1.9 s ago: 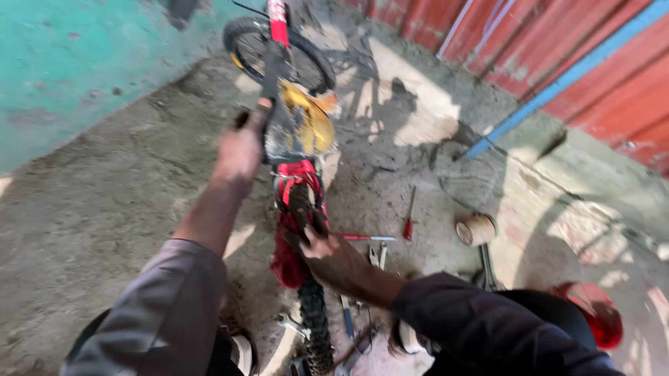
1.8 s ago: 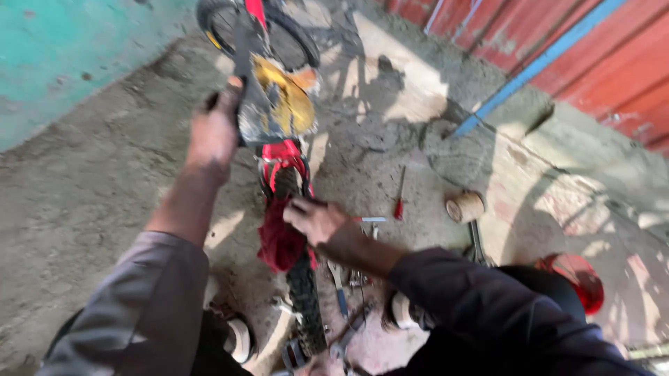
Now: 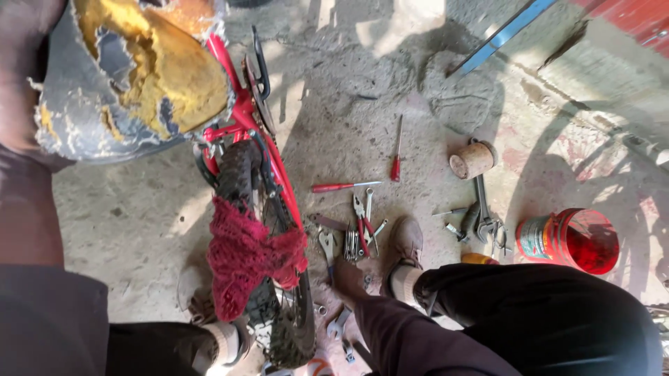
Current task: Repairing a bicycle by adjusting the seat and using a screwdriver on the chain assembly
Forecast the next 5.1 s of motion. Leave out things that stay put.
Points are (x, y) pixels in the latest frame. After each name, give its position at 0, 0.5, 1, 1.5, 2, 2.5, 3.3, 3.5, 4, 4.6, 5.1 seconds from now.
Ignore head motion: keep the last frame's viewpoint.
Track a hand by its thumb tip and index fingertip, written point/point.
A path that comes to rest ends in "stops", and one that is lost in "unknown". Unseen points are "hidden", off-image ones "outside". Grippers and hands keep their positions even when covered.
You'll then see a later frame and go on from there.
red bicycle with torn saddle: hidden hidden (241, 108) (198, 101) (194, 76) (200, 76) (210, 80) (216, 77) (203, 80) (213, 83) (207, 78)
flat wrench with blue handle: (328, 254) (328, 254) (321, 202) (310, 130) (304, 56) (268, 94) (246, 96) (246, 94) (266, 106) (287, 165) (282, 160)
right hand: (335, 268)/(341, 262) (327, 249)/(343, 237) (336, 252)/(337, 246) (321, 154)/(315, 151) (333, 86)/(320, 88) (289, 106)/(285, 121) (268, 102)/(263, 109) (260, 100)/(259, 119) (266, 123)/(274, 131) (284, 132)/(281, 133) (292, 150)/(290, 138)

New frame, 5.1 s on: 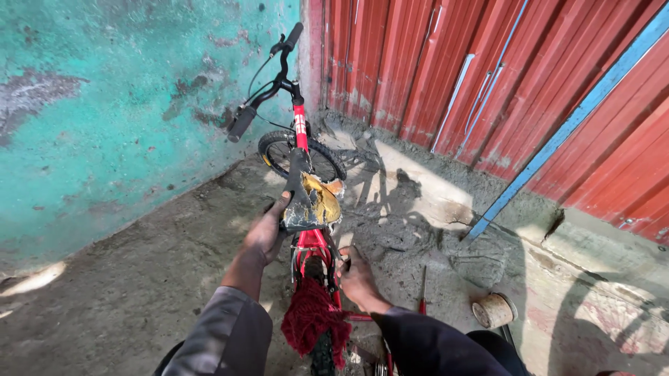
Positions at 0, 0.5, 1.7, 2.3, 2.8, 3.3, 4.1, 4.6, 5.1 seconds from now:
flat wrench with blue handle: (339, 256) (330, 256) (341, 243) (339, 262) stops
left hand: (293, 189)/(293, 196) (289, 195)/(294, 202) (301, 194)/(296, 207) (293, 196)/(292, 204) (296, 190)/(284, 199) (305, 208)/(284, 200) (310, 214)/(286, 197) (313, 209)/(285, 202) (315, 209)/(292, 203)
right hand: (341, 260)/(340, 253) (329, 267)/(329, 250) (340, 241)/(340, 236) (337, 273)/(339, 257) (336, 261)/(337, 255) (334, 261)/(335, 254) (334, 266)/(328, 252) (332, 259)/(327, 259) (336, 268)/(333, 263)

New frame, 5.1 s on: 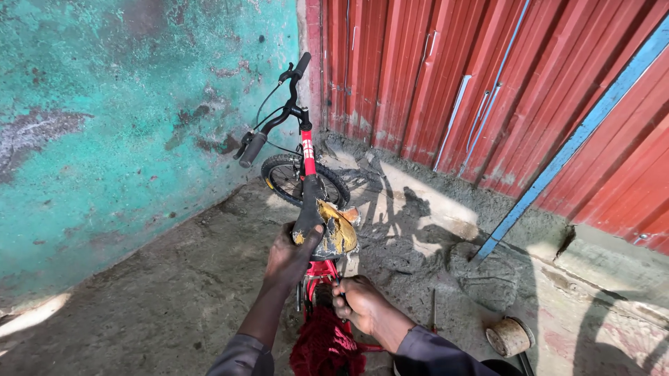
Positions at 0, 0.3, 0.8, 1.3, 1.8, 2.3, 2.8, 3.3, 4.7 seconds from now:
flat wrench with blue handle: (340, 282) (343, 285) (343, 282) (341, 281) (342, 263) (346, 280) stops
right hand: (341, 290)/(338, 285) (351, 292)/(346, 300) (346, 293)/(339, 286) (335, 293)/(335, 285) (343, 267)/(341, 271) (346, 297)/(349, 283) (347, 298)/(349, 280) (335, 293)/(339, 282) (338, 290)/(337, 279)

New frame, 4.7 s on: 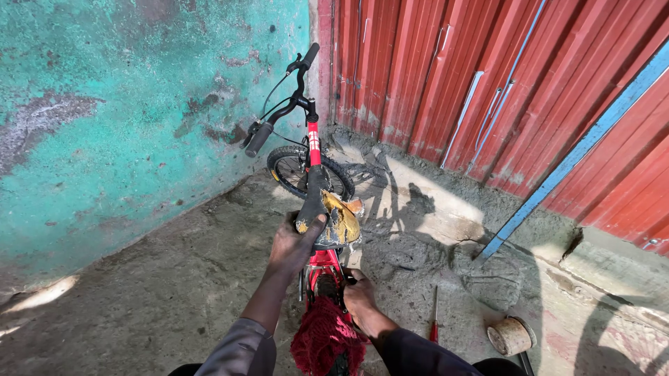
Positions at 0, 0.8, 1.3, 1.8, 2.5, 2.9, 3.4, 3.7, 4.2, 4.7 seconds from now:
right hand: (339, 284)/(339, 273) (344, 275)/(342, 281) (348, 269)/(345, 270) (345, 282)/(341, 282) (349, 292)/(347, 284) (338, 287)/(339, 282) (337, 286)/(339, 285) (344, 292)/(341, 277) (344, 283)/(339, 267) (349, 273)/(341, 285)

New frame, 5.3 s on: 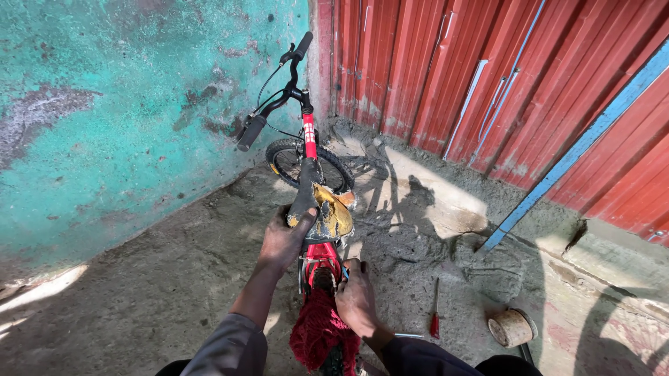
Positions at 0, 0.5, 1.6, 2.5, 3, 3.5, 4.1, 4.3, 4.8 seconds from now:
red bicycle with torn saddle: (321, 218) (323, 220) (323, 221) (317, 220) (307, 220) (312, 207) (311, 196) (306, 195) (311, 198)
flat wrench with blue handle: (344, 272) (342, 266) (352, 247) (358, 216) (348, 195) (348, 192) (343, 198) (335, 201) (342, 202)
left hand: (312, 214)/(293, 210) (314, 216)/(293, 210) (313, 212)/(297, 213) (314, 217)/(294, 214) (309, 216)/(293, 209) (315, 219)/(294, 211) (209, 171)/(237, 182) (250, 144)/(272, 153) (260, 141)/(271, 145)
right hand: (349, 286)/(346, 264) (345, 281)/(342, 260) (352, 247)/(348, 240) (379, 201)/(361, 187) (353, 173)/(337, 164) (357, 160)/(338, 168) (354, 164)/(332, 177) (342, 165)/(325, 179) (349, 165)/(332, 176)

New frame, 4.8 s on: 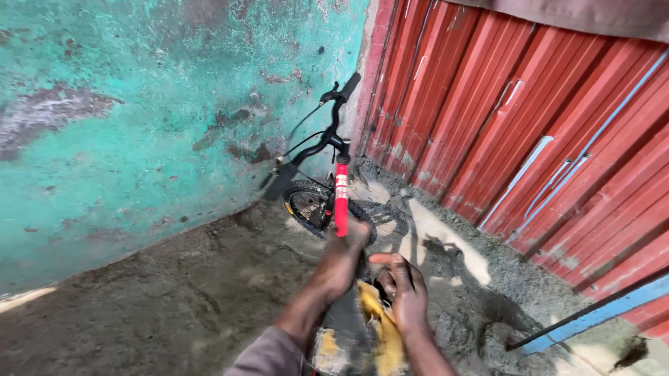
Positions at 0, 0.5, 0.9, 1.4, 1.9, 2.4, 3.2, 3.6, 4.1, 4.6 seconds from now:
red bicycle with torn saddle: (348, 287) (346, 286) (354, 292) (352, 289) (342, 292) (346, 316) (348, 326) (355, 331) (357, 337) (354, 342)
flat wrench with blue handle: (382, 294) (377, 295) (384, 289) (396, 289) (408, 288) (419, 288) outside outside stops
left hand: (301, 211)/(308, 209) (370, 294)/(343, 287) (379, 308)/(354, 304) (368, 301)/(353, 286) (367, 301)/(344, 284) (376, 299)/(350, 300) (357, 309)/(327, 294) (357, 305)/(329, 298) (360, 301)/(336, 295) (356, 308)/(332, 294)
right hand: (401, 255)/(375, 260) (394, 255)/(369, 262) (379, 226)/(364, 227) (365, 228)/(367, 241) (383, 237)/(377, 245) (423, 272)/(414, 278) outside outside outside outside

